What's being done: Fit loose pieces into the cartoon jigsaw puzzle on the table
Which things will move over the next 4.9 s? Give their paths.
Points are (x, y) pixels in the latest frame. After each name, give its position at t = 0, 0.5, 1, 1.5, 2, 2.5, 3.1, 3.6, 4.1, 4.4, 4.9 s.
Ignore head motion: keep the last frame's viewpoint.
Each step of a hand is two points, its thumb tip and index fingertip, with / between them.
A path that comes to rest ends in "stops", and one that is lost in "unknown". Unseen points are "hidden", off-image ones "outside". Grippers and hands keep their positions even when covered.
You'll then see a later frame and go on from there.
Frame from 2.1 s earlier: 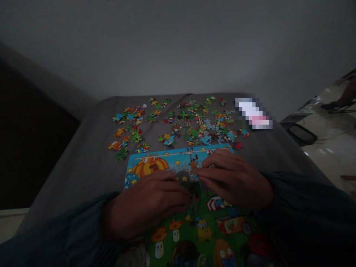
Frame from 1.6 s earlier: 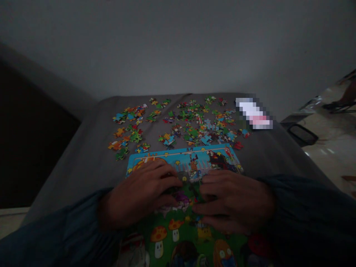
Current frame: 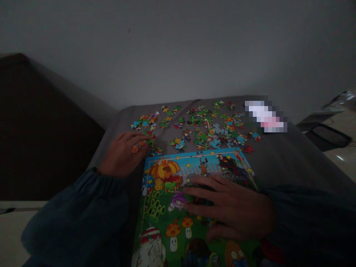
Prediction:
green patterned jigsaw piece: hidden hidden hidden hidden hidden (203, 174) (210, 171) (213, 167) (207, 176) (204, 179) (206, 203)
blue jigsaw piece with yellow star: (156, 151) (156, 151) (156, 151) (156, 151) (156, 151) hidden hidden (192, 171) (191, 166) (189, 164) (201, 172)
left hand: (148, 145)/(150, 140) (147, 145)/(150, 139) (146, 144)/(149, 140) (146, 146)/(147, 135) (151, 141)/(149, 140) (162, 144)/(163, 138) (158, 149)/(155, 147) (197, 170)/(194, 170) (192, 165)/(189, 163) (191, 167)/(186, 155) (205, 178)/(196, 176)
right hand: (209, 243)/(186, 210) (208, 248)/(183, 213) (208, 249)/(184, 212) (206, 228)/(187, 205) (204, 199)/(191, 182) (209, 180)/(202, 172) (213, 177)/(201, 164) (212, 173)/(203, 164) (207, 183)/(200, 173) (205, 188)/(199, 167) (203, 181)/(211, 191)

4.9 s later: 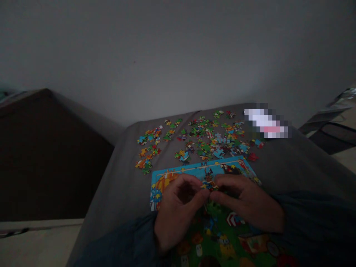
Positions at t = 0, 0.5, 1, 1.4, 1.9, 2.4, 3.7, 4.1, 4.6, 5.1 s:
blue jigsaw piece with yellow star: (207, 185) (210, 177) (210, 185) (209, 190) (208, 200) (211, 204) (205, 206) (202, 200) (198, 193) (201, 192)
green leafy jigsaw piece: (147, 168) (147, 168) (149, 167) (169, 167) (207, 187) (209, 186) (217, 194) (216, 189) (213, 188) (212, 187)
left hand: (211, 191)/(203, 190) (147, 169)/(147, 160) (150, 172)/(152, 162) (168, 166)/(170, 160) (205, 191)/(205, 195) (207, 194)/(211, 174) (209, 193)/(203, 183) (162, 183)/(165, 175) (203, 202)/(203, 183) (208, 201)/(204, 182)
right hand: (210, 194)/(219, 204) (215, 181)/(220, 194) (214, 185)/(213, 180) (215, 186)/(208, 180) (210, 201)/(209, 191) (210, 194)/(214, 200) (210, 205)/(214, 197) (211, 195)/(216, 192) (214, 190)/(211, 188) (210, 189)/(214, 186)

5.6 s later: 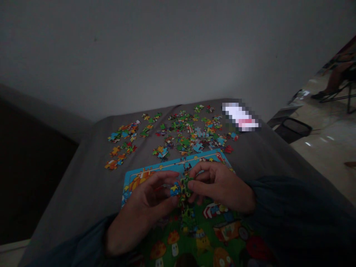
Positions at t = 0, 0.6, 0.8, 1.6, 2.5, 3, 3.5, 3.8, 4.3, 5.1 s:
green patterned jigsaw piece: (188, 217) (188, 217) (188, 217) (188, 217) (185, 190) (184, 191) (185, 191) (184, 192) (184, 191) (185, 184)
blue jigsaw piece with yellow star: (175, 189) (168, 183) (172, 189) (155, 177) hidden hidden (165, 180) (165, 183) (165, 181) (166, 185)
green leafy jigsaw piece: (185, 185) (184, 188) (184, 199) (169, 180) (177, 194) (176, 192) (177, 190) (177, 190) (177, 190) (181, 192)
left hand: (180, 196)/(179, 179) (176, 190)/(172, 175) (181, 194)/(178, 179) (164, 175)/(161, 165) (176, 187)/(172, 178) (174, 183)/(169, 177) (174, 185)/(171, 175) (175, 186)/(172, 175) (175, 183)/(171, 176) (180, 191)/(171, 176)
right hand: (184, 187)/(190, 182) (187, 189)/(186, 184) (187, 201)/(186, 195) (198, 228)/(194, 220) (186, 200)/(190, 205) (186, 198)/(192, 204) (187, 198)/(196, 207) (188, 196)/(197, 205) (187, 196)/(196, 204) (187, 187)/(191, 197)

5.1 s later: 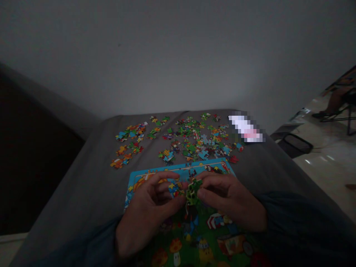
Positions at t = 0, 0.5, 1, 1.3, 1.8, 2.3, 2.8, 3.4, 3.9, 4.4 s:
green patterned jigsaw piece: (194, 190) (191, 192) (191, 195) (192, 191) (193, 186) (192, 187) (190, 194) (189, 202) (192, 195) (190, 199)
blue jigsaw piece with yellow star: (174, 189) (167, 176) (167, 177) (166, 176) (166, 177) (166, 177) (171, 180) (173, 183) (173, 185) (175, 194)
green leafy jigsaw piece: (189, 197) (180, 188) (181, 190) (181, 188) (181, 184) (181, 186) (182, 192) (184, 197) (185, 196) hidden
left hand: (188, 197)/(179, 180) (176, 178)/(173, 169) (177, 179)/(174, 169) (175, 177)/(173, 169) (175, 179)/(172, 170) (176, 179)/(173, 170) (180, 184)/(178, 172) (182, 186)/(179, 176) (185, 190)/(181, 180) (188, 198)/(185, 188)
right hand: (197, 193)/(200, 204) (195, 198)/(194, 211) (194, 203)/(195, 218) (196, 196)/(196, 211) (197, 195)/(195, 207) (196, 192)/(195, 207) (193, 199)/(196, 213) (192, 207)/(199, 219) (195, 197)/(201, 211) (191, 206)/(195, 217)

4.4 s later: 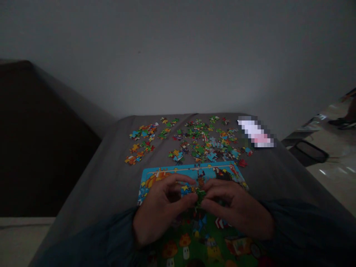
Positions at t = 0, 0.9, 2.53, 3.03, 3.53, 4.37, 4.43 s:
green patterned jigsaw piece: (200, 196) hidden hidden hidden hidden (202, 188) (202, 188)
blue jigsaw piece with yellow star: (186, 190) (200, 211) (212, 176) (214, 170) (216, 172) (211, 173) (211, 173)
dark green jigsaw piece: (165, 133) (165, 133) hidden (164, 135) (164, 145) stops
left hand: (199, 195)/(195, 186) (218, 245)/(193, 212) (164, 130)/(158, 131) (165, 142)/(161, 137) (203, 191)/(206, 183) (206, 192)/(203, 182) (206, 192)/(203, 182)
right hand: (201, 202)/(205, 213) (199, 218)/(194, 209) (213, 182)/(208, 173) (217, 177)/(211, 170) (217, 180)/(214, 172) (210, 179)/(209, 179) (210, 179)/(209, 179)

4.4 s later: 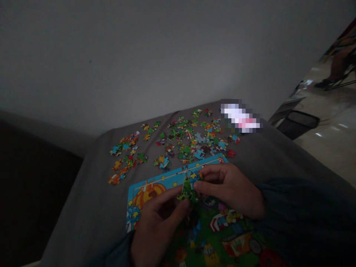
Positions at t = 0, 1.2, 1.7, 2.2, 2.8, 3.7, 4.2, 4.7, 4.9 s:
green patterned jigsaw piece: (188, 197) (192, 196) (192, 196) (191, 194) (189, 193) (194, 198) (192, 197) (195, 201) (195, 203)
blue jigsaw piece with yellow star: (194, 179) (195, 182) (195, 178) (195, 179) (194, 180) (204, 168) (197, 176) (194, 187) (192, 191)
green leafy jigsaw piece: (186, 186) (186, 182) (190, 179) (189, 181) (188, 183) (201, 175) (208, 171) (209, 176) (208, 181)
left hand: (191, 201)/(190, 188) (194, 203)/(179, 180) (191, 197)/(180, 182) (194, 200)/(181, 192) (192, 198)/(180, 187) (192, 201)/(189, 196) (189, 199)/(189, 192) (196, 207)/(191, 199) (198, 211)/(195, 209)
right hand: (193, 187)/(194, 186) (191, 193)/(192, 178) (193, 186)/(197, 175) (192, 193)/(198, 180) (192, 195)/(198, 181) (197, 178)/(194, 165) (197, 173)/(198, 175) (193, 186)/(194, 180) (190, 193)/(196, 190)

